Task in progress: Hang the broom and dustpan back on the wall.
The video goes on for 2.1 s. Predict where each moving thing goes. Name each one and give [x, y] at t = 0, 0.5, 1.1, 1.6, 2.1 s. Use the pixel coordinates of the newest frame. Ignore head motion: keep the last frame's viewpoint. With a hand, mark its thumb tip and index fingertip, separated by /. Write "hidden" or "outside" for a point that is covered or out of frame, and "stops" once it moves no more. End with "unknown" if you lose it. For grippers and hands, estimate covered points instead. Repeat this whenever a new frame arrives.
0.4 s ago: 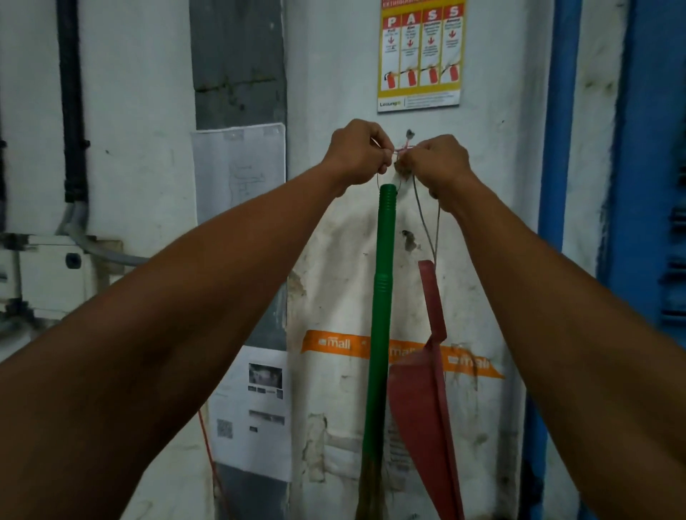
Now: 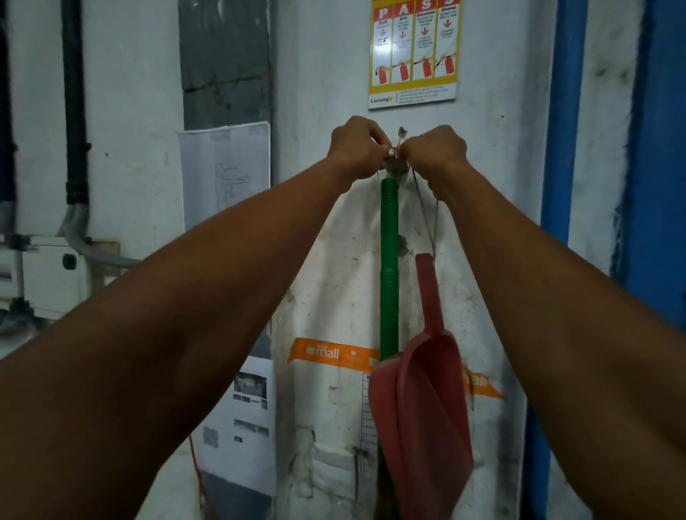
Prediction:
green-handled broom: [389, 327] [383, 355] stops
red plastic dustpan: [424, 405] [431, 424] [368, 497] [325, 512] [368, 379]
left hand: [385, 152]/[390, 149] [374, 196]/[378, 197] [374, 324]/[394, 311] [336, 308]/[340, 310] [365, 232]/[356, 242]
right hand: [403, 144]/[408, 153] [410, 165]/[415, 173] [353, 172]/[352, 177] [374, 173]/[379, 167] [390, 133]/[399, 124]

